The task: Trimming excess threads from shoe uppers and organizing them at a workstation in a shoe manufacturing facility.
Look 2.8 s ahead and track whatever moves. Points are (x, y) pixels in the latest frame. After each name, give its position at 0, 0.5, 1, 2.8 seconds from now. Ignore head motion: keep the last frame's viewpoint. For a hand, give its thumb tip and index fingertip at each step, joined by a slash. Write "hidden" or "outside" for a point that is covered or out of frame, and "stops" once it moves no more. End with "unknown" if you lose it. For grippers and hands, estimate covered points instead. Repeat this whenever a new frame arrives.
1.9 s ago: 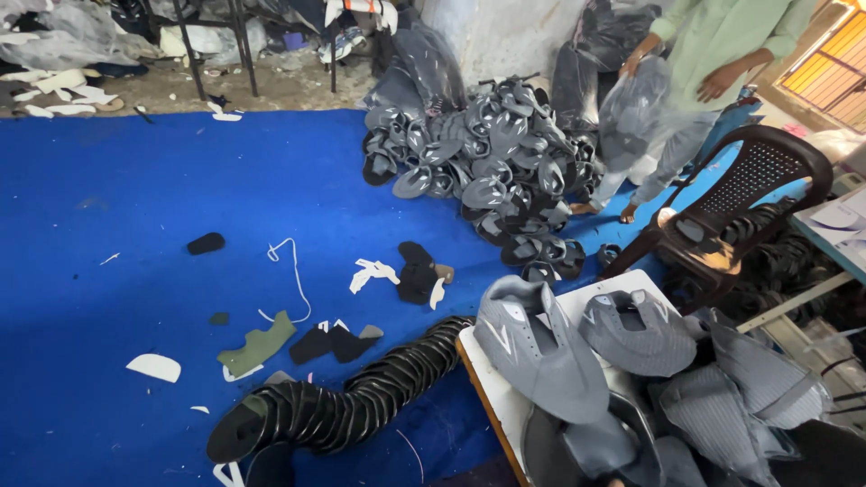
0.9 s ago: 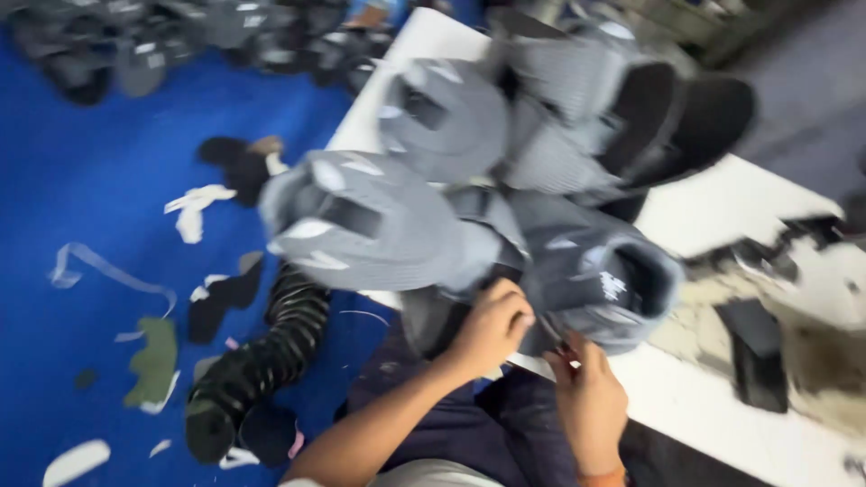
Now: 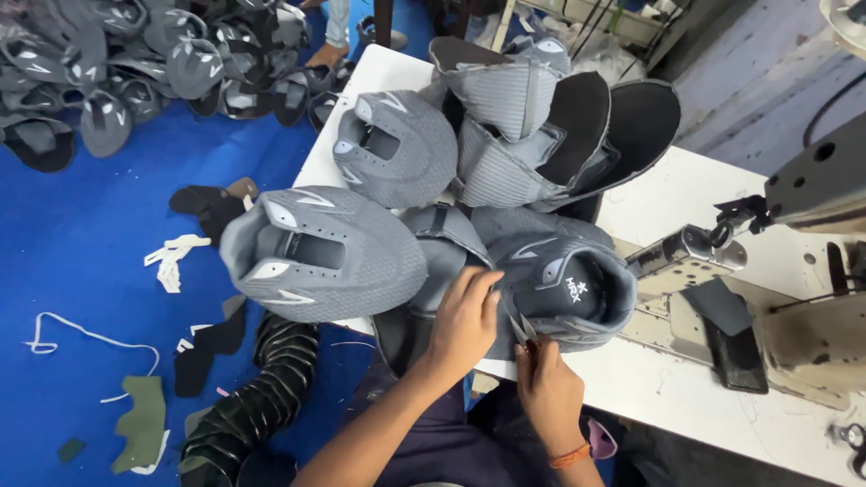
gray HRX shoe upper with black lining: (562, 288) (562, 282) (563, 286) (555, 272)
red-handled thread snips: (522, 334) (531, 337) (520, 305) (619, 350)
left hand: (498, 295)/(499, 282) (518, 273)/(513, 272) (511, 286)/(506, 285) (502, 302)/(464, 228)
right hand: (519, 350)/(538, 339) (522, 359)/(546, 344) (516, 323)/(534, 323) (602, 337)/(602, 326)

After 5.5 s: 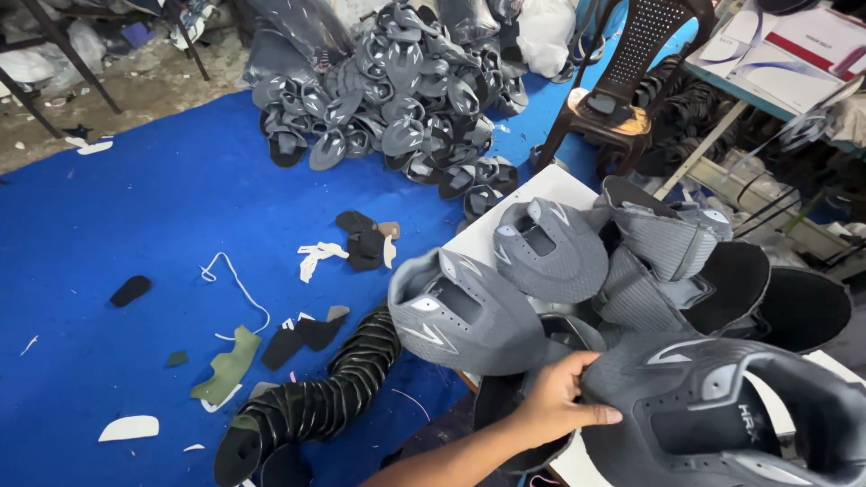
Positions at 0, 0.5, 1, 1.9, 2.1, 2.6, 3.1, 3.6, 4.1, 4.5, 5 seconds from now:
gray HRX shoe upper with black lining: (724, 413) (729, 418) (690, 436) (708, 464) (698, 462) (696, 463) (691, 460) (687, 462) (684, 463) (684, 460) (676, 449)
left hand: (617, 418)/(613, 363) (666, 479)/(677, 473) (631, 481)/(642, 441) (673, 484)/(670, 478) outside/(660, 475) (665, 483)/(659, 469) (662, 478)/(654, 466) (661, 475)/(652, 464) (653, 474)/(646, 464) (639, 452)/(631, 443) (634, 445)/(626, 438)

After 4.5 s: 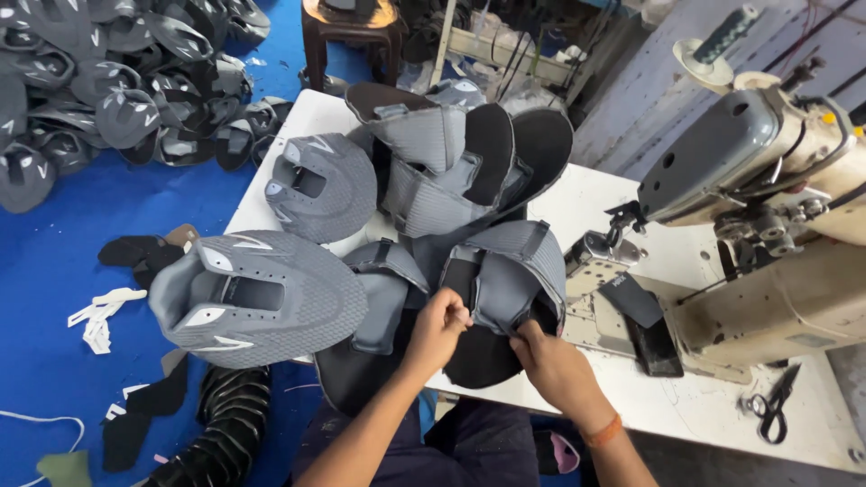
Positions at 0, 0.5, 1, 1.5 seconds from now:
left hand: (471, 316)/(463, 313) (467, 312)/(460, 312) (481, 320)/(473, 322) (444, 304)/(434, 308)
right hand: (513, 344)/(527, 340) (498, 331)/(516, 316) (495, 331)/(511, 318) (523, 328)/(550, 321)

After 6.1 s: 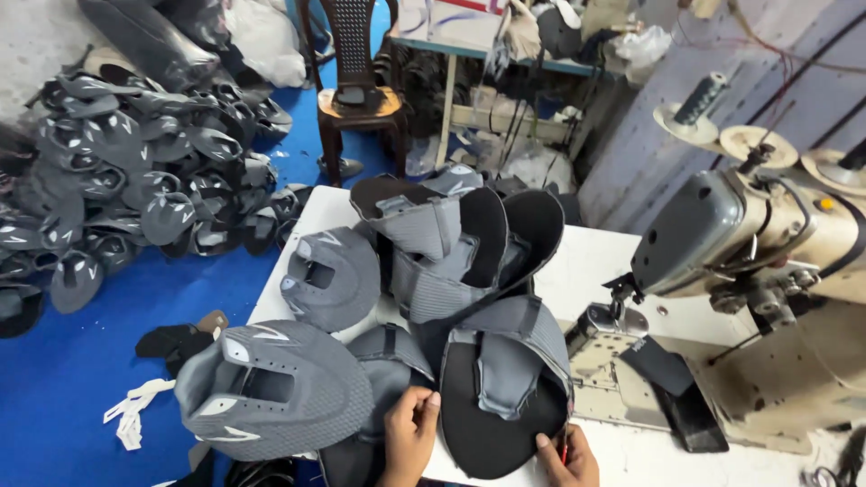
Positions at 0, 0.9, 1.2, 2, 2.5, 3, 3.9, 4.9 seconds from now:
gray HRX shoe upper with black lining: (503, 386) (500, 382) (505, 389) (500, 356) (510, 364) (512, 367) (512, 373) (499, 362)
red-handled thread snips: (564, 446) (569, 446) (570, 448) (615, 409) (613, 414) (608, 415) (606, 419) (568, 421)
left hand: (437, 396)/(431, 402) (429, 395)/(426, 400) (434, 403)/(433, 375) (462, 378)/(461, 350) (471, 389)/(474, 358) (469, 397)/(467, 350) outside/(489, 448) (419, 418)/(424, 424)
right hand: (541, 439)/(549, 438) (543, 438)/(552, 443) (548, 437)/(554, 441) (578, 410)/(576, 384) (579, 414)/(578, 392) (580, 411)/(572, 396) (572, 424)/(572, 406) (545, 418)/(539, 411)

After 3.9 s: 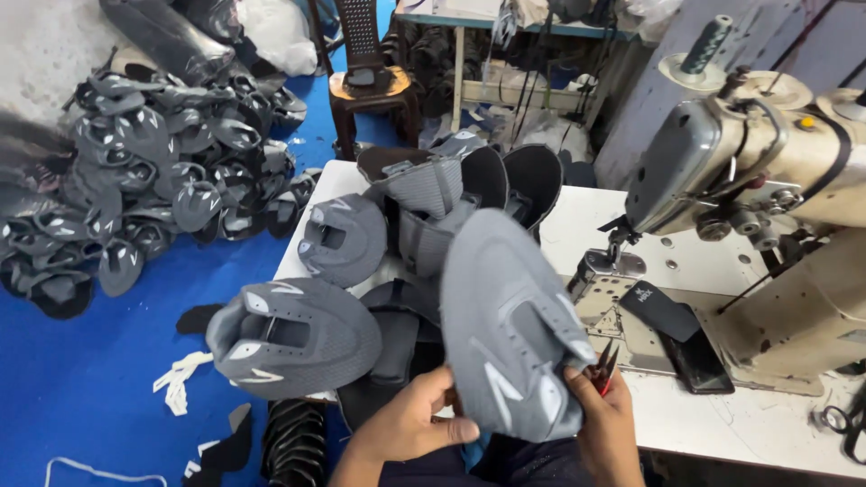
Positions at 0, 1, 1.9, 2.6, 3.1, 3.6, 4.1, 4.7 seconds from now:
gray HRX shoe upper with black lining: (514, 329) (506, 315) (474, 318) (469, 350) (520, 324) (494, 351) (490, 347) (565, 364)
red-handled thread snips: (605, 369) (569, 374) (471, 384) (557, 364) (611, 360) (583, 377) (621, 413) (718, 389)
left hand: (477, 421)/(487, 386) (423, 362)/(428, 369) (431, 357)/(430, 362) (355, 336)/(367, 348) (455, 411)/(449, 353) (443, 410)/(462, 365) (471, 398)/(472, 336) (411, 363)/(405, 359)
right hand: (572, 374)/(573, 358) (547, 372)/(543, 366) (471, 404)/(486, 371) (547, 379)/(542, 368) (603, 366)/(584, 372) (572, 370)/(555, 383) (563, 408)/(585, 375) (716, 398)/(669, 373)

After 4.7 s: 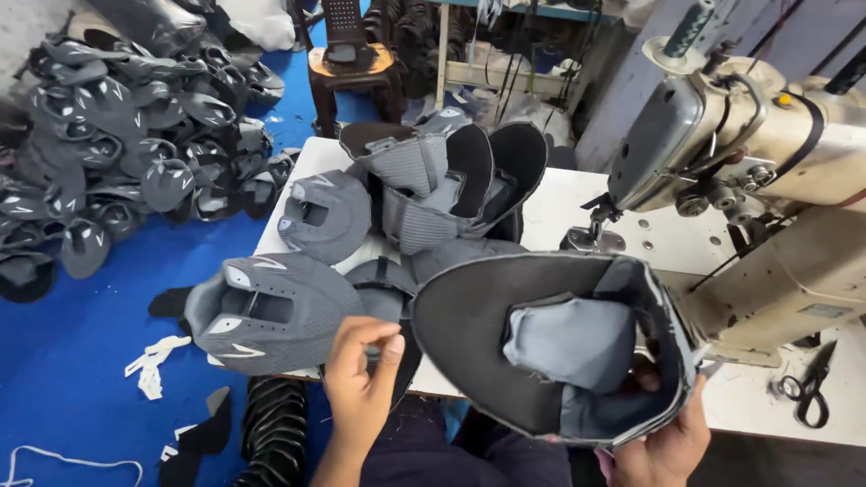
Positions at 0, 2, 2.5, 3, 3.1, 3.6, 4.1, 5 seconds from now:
gray HRX shoe upper with black lining: (555, 345) (354, 189) (425, 180) stops
gray shoe upper with white side marks: (275, 313) (275, 313) (275, 313) (275, 313) (275, 313) (304, 349) (306, 346) (299, 352)
red-handled thread snips: (705, 365) hidden hidden (537, 382) (532, 379) (451, 363) (350, 343) (341, 361)
left hand: (406, 343)/(399, 338) (281, 219)/(276, 216) (406, 425)/(405, 368) (393, 376)/(385, 351) (310, 341)/(298, 323) (307, 353)/(296, 353) (320, 325)/(316, 319) (317, 326)/(309, 324)

